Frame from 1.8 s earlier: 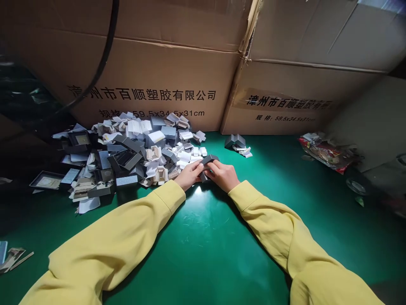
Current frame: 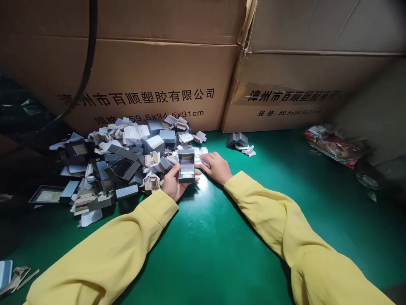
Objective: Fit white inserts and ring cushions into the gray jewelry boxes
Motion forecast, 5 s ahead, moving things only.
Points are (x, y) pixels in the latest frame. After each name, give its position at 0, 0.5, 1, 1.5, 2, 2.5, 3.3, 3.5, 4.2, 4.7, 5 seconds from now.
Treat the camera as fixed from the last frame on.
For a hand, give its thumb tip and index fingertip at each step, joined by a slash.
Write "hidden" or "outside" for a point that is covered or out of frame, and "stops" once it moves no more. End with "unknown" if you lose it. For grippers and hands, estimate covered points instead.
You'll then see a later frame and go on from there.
gray jewelry box: (187, 166) (187, 166) (192, 166) (194, 167) (195, 167) (195, 167) (199, 169) (199, 170) (203, 174) (205, 177) (199, 171)
white lid insert: hidden (204, 163) (210, 157) (215, 163) (208, 163) (208, 163) (203, 165) (202, 165) hidden hidden hidden
left hand: (181, 162)/(193, 161) (180, 163)/(194, 160) (186, 163)/(193, 160) (188, 165)/(194, 162) (189, 165)/(196, 164) (189, 164)/(197, 162) (195, 167)/(200, 165) (197, 168)/(202, 164) (201, 173)/(206, 167) (202, 177)/(208, 167) (197, 171)/(201, 163)
right hand: (201, 164)/(201, 159) (202, 169)/(201, 159) (214, 158)/(214, 150) (217, 166)/(215, 160) (208, 167)/(210, 164) (212, 164)/(215, 163) (209, 168)/(204, 166) (209, 167)/(203, 166) (211, 166)/(212, 162) (210, 167)/(210, 165) (215, 163)/(212, 155)

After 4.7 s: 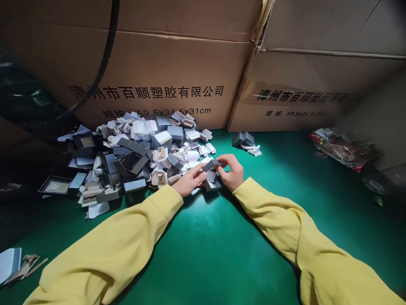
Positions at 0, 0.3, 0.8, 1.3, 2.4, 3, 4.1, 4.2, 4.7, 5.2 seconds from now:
gray jewelry box: (211, 174) (206, 168) (203, 166) (200, 164) (207, 170) (206, 166) (210, 167) (210, 166) (206, 166) (204, 167)
white ring cushion: hidden hidden (212, 153) (217, 165) (215, 173) (216, 164) (217, 168) (217, 168) (210, 170) (209, 171)
left hand: (209, 174)/(214, 165) (204, 167)/(208, 160) (199, 164)/(204, 158) (193, 159)/(202, 157) (201, 166)/(208, 163) (202, 166)/(204, 156) (211, 178)/(208, 159) (210, 176)/(207, 158) (207, 171)/(205, 158) (207, 169)/(203, 158)
right hand: (217, 164)/(216, 163) (222, 161)/(219, 153) (213, 156)/(210, 148) (217, 172)/(218, 159) (214, 179)/(211, 167) (218, 169)/(220, 157) (212, 176)/(219, 164) (211, 177)/(217, 165) (210, 178)/(211, 171) (207, 183)/(209, 171)

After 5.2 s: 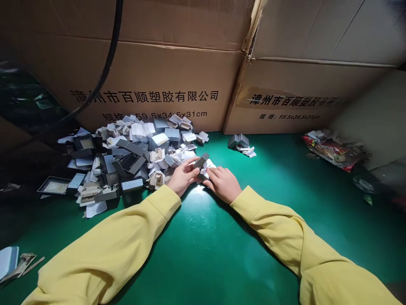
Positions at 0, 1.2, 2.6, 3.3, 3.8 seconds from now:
right hand: (203, 183)/(205, 171) (208, 173)/(207, 167) (206, 175)/(202, 171) (204, 175)/(201, 176) (203, 178)/(198, 170)

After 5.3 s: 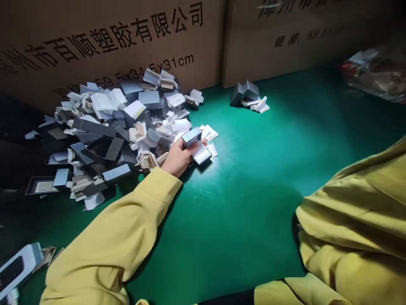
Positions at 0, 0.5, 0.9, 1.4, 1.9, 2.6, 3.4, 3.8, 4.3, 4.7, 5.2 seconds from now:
gray jewelry box: (196, 146) (193, 144) (192, 142) (188, 137) (193, 140) (197, 140) (200, 138) (198, 138) (200, 139) (197, 137) (194, 135)
white ring cushion: (200, 152) (198, 151) (199, 150) (196, 142) (200, 144) (202, 143) (206, 142) (203, 141) (204, 142) (201, 141) (200, 137)
left hand: (202, 142)/(200, 132) (198, 142)/(198, 131) (197, 144)/(194, 128) (194, 145)/(195, 131) (198, 146)/(200, 133) (199, 146)/(198, 129) (197, 144)/(205, 134) (196, 144)/(199, 128) (197, 144)/(205, 135) (195, 142)/(201, 133) (193, 140)/(200, 131)

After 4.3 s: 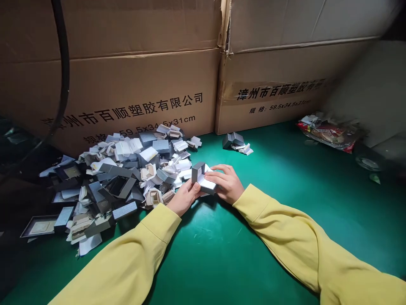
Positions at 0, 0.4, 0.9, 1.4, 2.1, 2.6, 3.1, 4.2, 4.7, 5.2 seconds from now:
gray jewelry box: (202, 179) (199, 177) (195, 174) (197, 175) (215, 186) (217, 179) (248, 152) (225, 158) stops
second gray jewelry box: (161, 147) (161, 147) (161, 147) (161, 147) (161, 147) (161, 147) (161, 147) (157, 144) (180, 141) (196, 186)
left hand: (201, 183)/(207, 175) (200, 182)/(203, 173) (198, 180)/(202, 172) (198, 180)/(205, 176) (206, 196)/(209, 178) (205, 188)/(203, 169) (230, 164)/(224, 142) (170, 154)/(171, 141) (193, 146)/(181, 127) (190, 171)/(198, 168)
right hand: (212, 185)/(204, 179) (207, 190)/(204, 184) (212, 184)/(209, 182) (212, 185)/(209, 182) (207, 193)/(209, 190) (209, 191)/(205, 175) (241, 157)/(238, 150) (233, 176)/(237, 188) (215, 179)/(210, 175) (217, 178)/(211, 175)

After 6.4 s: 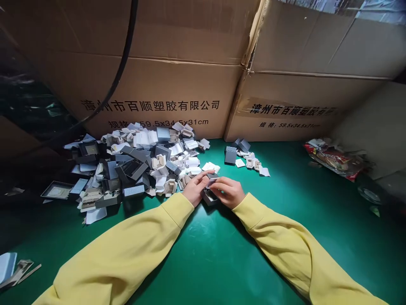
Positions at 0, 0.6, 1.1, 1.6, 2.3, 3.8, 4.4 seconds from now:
second gray jewelry box: (210, 190) (212, 191) (210, 190) (211, 191) (210, 188) (202, 179) (205, 179)
white folded insert: (212, 183) (210, 193) (207, 192) hidden hidden (200, 181) (203, 181)
left hand: (210, 177)/(213, 171) (214, 181)/(216, 175) (213, 180)/(213, 175) (210, 177)/(211, 171) (209, 179)/(211, 174) (198, 168)/(202, 168) (202, 173)/(203, 166)
right hand: (213, 189)/(209, 189) (210, 195)/(208, 198) (211, 199)/(204, 202) (208, 190)/(209, 191) (209, 189)/(208, 188) (219, 173)/(216, 165) (211, 177)/(204, 173)

